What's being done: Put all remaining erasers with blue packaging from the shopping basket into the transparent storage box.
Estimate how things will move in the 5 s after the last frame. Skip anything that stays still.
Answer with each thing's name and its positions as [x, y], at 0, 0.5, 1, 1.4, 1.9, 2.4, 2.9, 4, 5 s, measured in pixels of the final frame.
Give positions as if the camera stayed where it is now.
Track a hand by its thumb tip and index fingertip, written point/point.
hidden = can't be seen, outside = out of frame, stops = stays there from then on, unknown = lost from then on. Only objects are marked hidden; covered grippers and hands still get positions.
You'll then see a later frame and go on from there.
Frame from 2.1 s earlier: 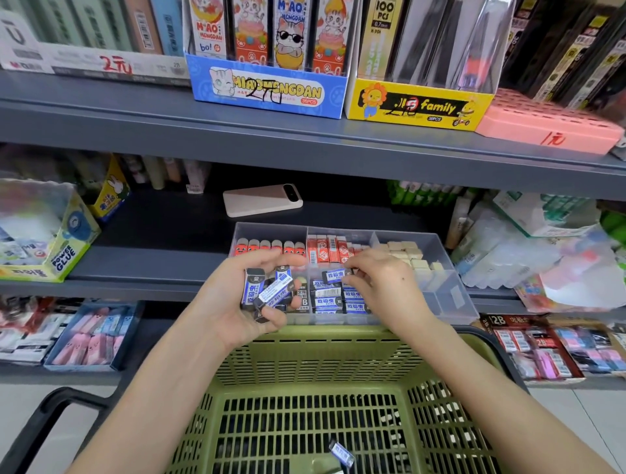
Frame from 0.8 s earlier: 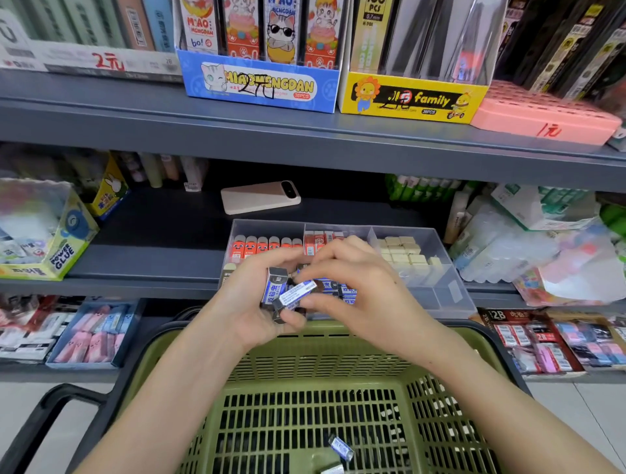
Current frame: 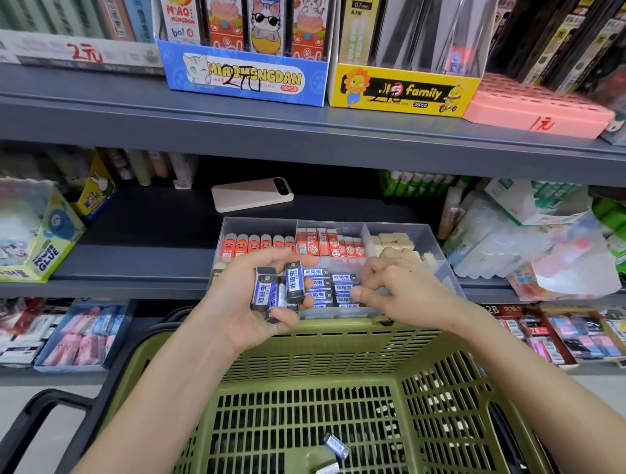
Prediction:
blue-sleeved eraser: [294, 281] [300, 281] [346, 292] [349, 295] [349, 295] [349, 295] hidden hidden hidden
blue-sleeved eraser: hidden hidden [285, 267] [308, 276] [354, 263] [345, 283] hidden hidden hidden
blue-sleeved eraser: [280, 296] [273, 294] [267, 292] [280, 302] [288, 285] [301, 287] [337, 272] [346, 272] hidden
blue-sleeved eraser: [263, 290] [288, 304] [252, 299] [264, 308] [271, 297] [270, 311] [286, 306] hidden [289, 272]
left hand: [298, 255]/[322, 268] [318, 255]/[325, 269] [285, 264]/[297, 264] [309, 266]/[316, 273] [299, 262]/[316, 268] [308, 273]/[312, 269] [328, 270]/[326, 265] [332, 286]/[335, 270] [288, 247]/[300, 225]
right hand: [345, 286]/[352, 297] [282, 290]/[287, 280] [346, 278]/[358, 283] [348, 272]/[352, 272] [363, 260]/[361, 251] [353, 282]/[346, 272] [329, 288]/[338, 264] [348, 282]/[343, 269] [289, 293]/[299, 268]

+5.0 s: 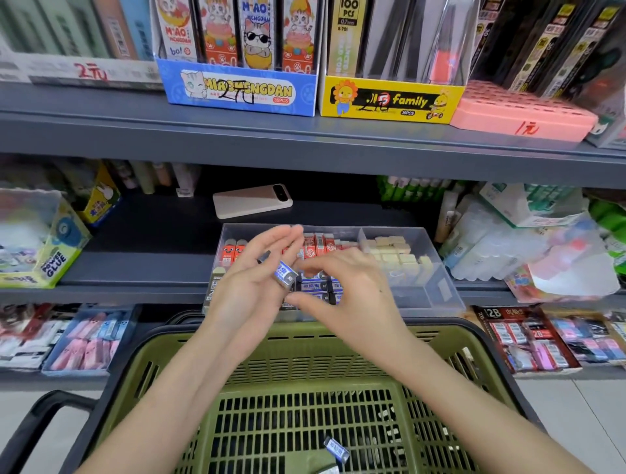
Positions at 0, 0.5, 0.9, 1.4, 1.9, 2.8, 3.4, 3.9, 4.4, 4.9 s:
blue-sleeved eraser: [285, 275] [321, 298] [315, 301] hidden hidden hidden hidden hidden hidden hidden
blue-sleeved eraser: [336, 450] [336, 450] [336, 450] hidden hidden [341, 440] [321, 437] hidden hidden hidden
blue-sleeved eraser: [329, 471] [329, 471] [329, 471] [329, 471] [330, 468] outside outside outside [297, 466] hidden
bunch of blue-sleeved erasers: hidden hidden hidden outside outside outside [304, 443] [270, 446] [288, 462] [284, 458]
left hand: [283, 251]/[295, 230] [257, 281]/[267, 257] [244, 314]/[251, 290] [268, 466]/[279, 449] outside outside/[317, 459] [309, 387]/[335, 416] [295, 422]/[290, 438] [303, 418]/[315, 447] [300, 419]/[310, 440]
right hand: [284, 295]/[294, 271] [322, 297]/[322, 285] [320, 299]/[312, 288] outside/[307, 457] [334, 471]/[333, 450] [339, 447]/[346, 445] [313, 462]/[300, 419] outside/[324, 446] [303, 441]/[305, 414] [332, 427]/[341, 407]

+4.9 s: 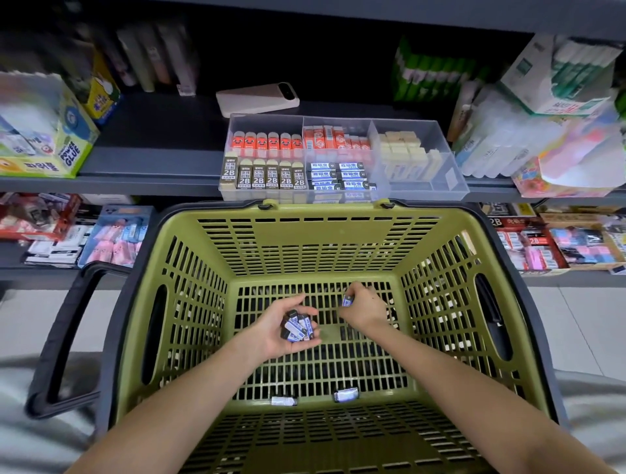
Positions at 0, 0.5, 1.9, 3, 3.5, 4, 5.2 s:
bunch of blue-sleeved erasers: [297, 326] [300, 329] [254, 290] [283, 220] [266, 192] [270, 180] [253, 168]
blue-sleeved eraser: [347, 300] [314, 299] hidden hidden hidden hidden hidden
blue-sleeved eraser: [345, 395] [345, 395] [288, 372] [341, 157] [321, 165] [319, 148] hidden
blue-sleeved eraser: [284, 401] [284, 401] [291, 385] [306, 187] [289, 156] [318, 134] [318, 154]
blue-sleeved eraser: hidden hidden [274, 288] [305, 218] [288, 189] [295, 176] [316, 126]
left hand: [311, 298]/[319, 316] [314, 300]/[324, 319] [279, 262]/[282, 277] [311, 182]/[320, 194] [291, 151]/[300, 168] [297, 137]/[307, 161] [265, 131]/[283, 134]
right hand: [338, 309]/[345, 295] [302, 309]/[300, 298] [282, 386]/[282, 374] [336, 163]/[342, 157] [325, 170]/[326, 180] [326, 134]/[323, 127] [324, 135]/[322, 150]

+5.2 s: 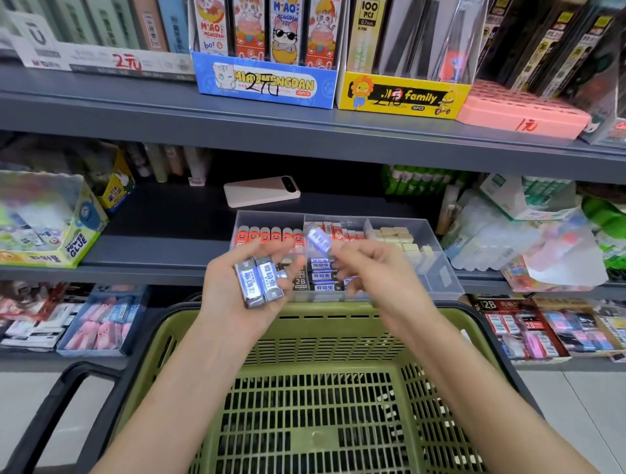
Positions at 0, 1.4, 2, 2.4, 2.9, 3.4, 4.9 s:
bunch of blue-sleeved erasers: [259, 281] [279, 300] [267, 292] [270, 294] [307, 300] [343, 303] [331, 287]
blue-sleeved eraser: [320, 239] hidden [324, 257] [324, 257] [324, 257] [324, 257] hidden
blue-sleeved eraser: [269, 278] [291, 297] [363, 281] [353, 284] hidden hidden hidden
blue-sleeved eraser: [249, 283] [272, 300] [256, 294] [262, 297] [304, 302] [378, 265] [373, 278]
left hand: [271, 242]/[289, 249] [291, 261]/[304, 268] [283, 265]/[287, 276] [286, 269]/[291, 280] [318, 268]/[329, 277] [369, 263]/[374, 278] [337, 236]/[354, 275]
right hand: [327, 245]/[325, 261] [278, 291]/[283, 281] [360, 280]/[365, 277] [345, 282]/[347, 282] [296, 298]/[297, 282] [376, 263]/[385, 251] [363, 266]/[360, 261]

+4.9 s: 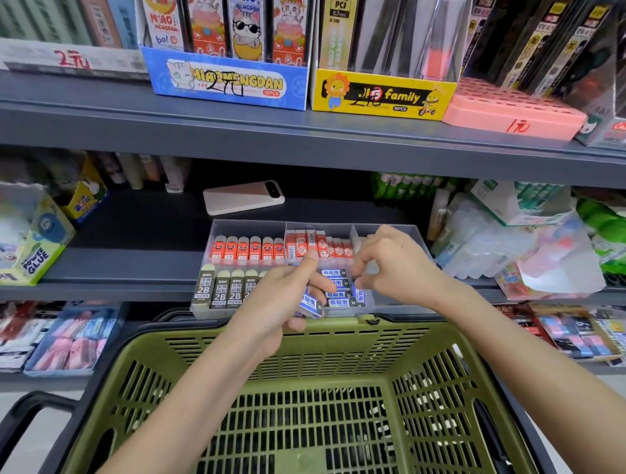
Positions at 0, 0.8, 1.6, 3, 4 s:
bunch of blue-sleeved erasers: [310, 304] [300, 291] [277, 297] [283, 286] [332, 275]
blue-sleeved eraser: hidden [319, 267] [331, 274] hidden [333, 268]
left hand: [316, 248]/[336, 291] [295, 245]/[320, 273] [287, 256]/[307, 281] [285, 271]/[296, 247] [314, 315]/[312, 296]
right hand: [347, 278]/[345, 272] [324, 278]/[327, 266] [328, 265]/[324, 266] [286, 292]/[286, 266] [341, 259]/[336, 251]

